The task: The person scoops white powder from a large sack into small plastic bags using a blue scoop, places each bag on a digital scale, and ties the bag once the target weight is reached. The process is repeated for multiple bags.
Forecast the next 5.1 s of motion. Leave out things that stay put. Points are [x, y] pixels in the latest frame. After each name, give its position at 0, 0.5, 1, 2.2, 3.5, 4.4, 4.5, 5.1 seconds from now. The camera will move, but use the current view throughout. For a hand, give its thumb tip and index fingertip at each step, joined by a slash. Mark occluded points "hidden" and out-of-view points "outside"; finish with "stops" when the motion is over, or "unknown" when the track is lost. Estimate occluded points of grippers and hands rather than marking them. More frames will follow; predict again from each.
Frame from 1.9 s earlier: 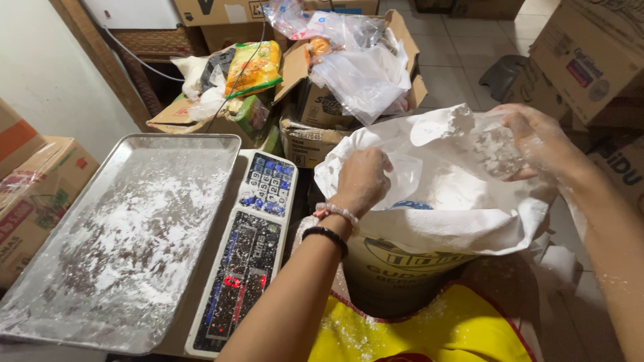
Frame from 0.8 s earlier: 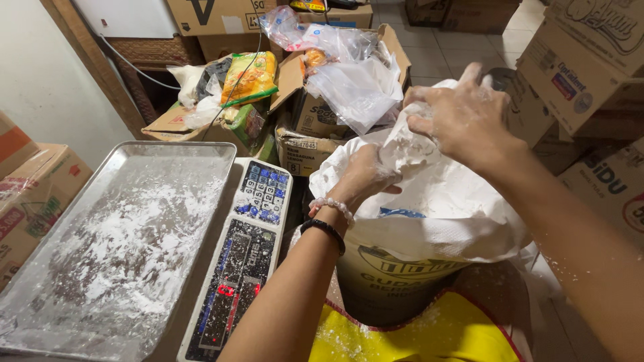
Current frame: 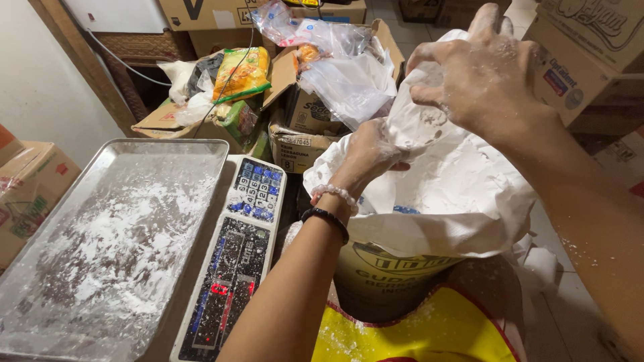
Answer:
translucent plastic scoop: [426, 104] [434, 104] [420, 165] [452, 142] [408, 131] [445, 123] [447, 146] [418, 176]
small clear plastic bag: [387, 181] [375, 184] [378, 187] [374, 185] [369, 190] [374, 179] [372, 184] [372, 188]
left hand: [419, 150]/[407, 134] [384, 168]/[379, 147] [366, 162]/[363, 160] [359, 163]/[362, 142] [368, 162]/[369, 151] [360, 163]/[362, 139] [362, 164]/[363, 139] [362, 163]/[361, 147]
right hand: [409, 94]/[410, 69] [430, 108]/[442, 76] [412, 195]/[409, 168] [483, 108]/[469, 120] [386, 117]/[398, 93] [439, 118]/[451, 91] [428, 141]/[440, 114] [408, 206]/[403, 176]

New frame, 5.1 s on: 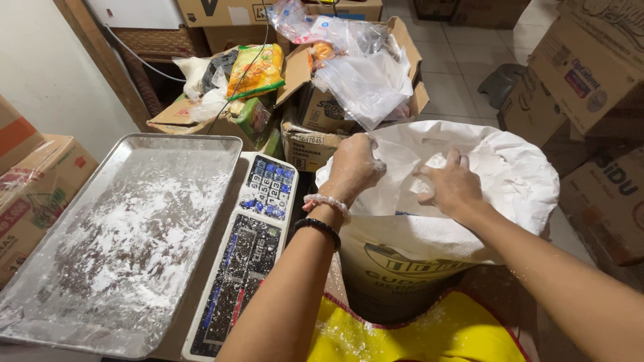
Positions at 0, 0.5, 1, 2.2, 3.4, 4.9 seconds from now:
translucent plastic scoop: [430, 175] [438, 181] [422, 154] [469, 130] [428, 102] [451, 185]
left hand: [375, 161]/[374, 144] [371, 167]/[372, 146] [370, 169]/[374, 147] [378, 166]/[385, 143] [381, 163]/[379, 139] [377, 153]/[368, 157]
right hand: [419, 205]/[415, 174] [421, 175]/[434, 152] [408, 187]/[416, 163] [479, 105]/[489, 99] [407, 110]/[416, 77] [419, 149]/[408, 176]

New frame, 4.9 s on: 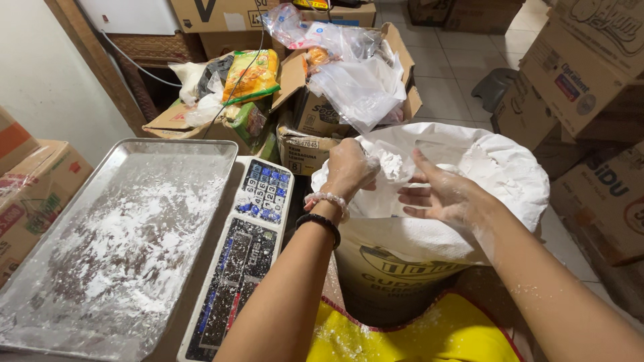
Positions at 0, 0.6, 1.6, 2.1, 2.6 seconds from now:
small clear plastic bag: [382, 187] [382, 185] [387, 189] [385, 175] [375, 172]
left hand: [373, 159]/[365, 163] [365, 157]/[362, 158] [382, 159]/[387, 156] [375, 148]/[386, 134] [366, 130]/[372, 122]
right hand: [415, 155]/[405, 182] [412, 155]/[413, 159] [416, 163]/[400, 157] [430, 148]/[410, 132] [418, 130]/[396, 118]

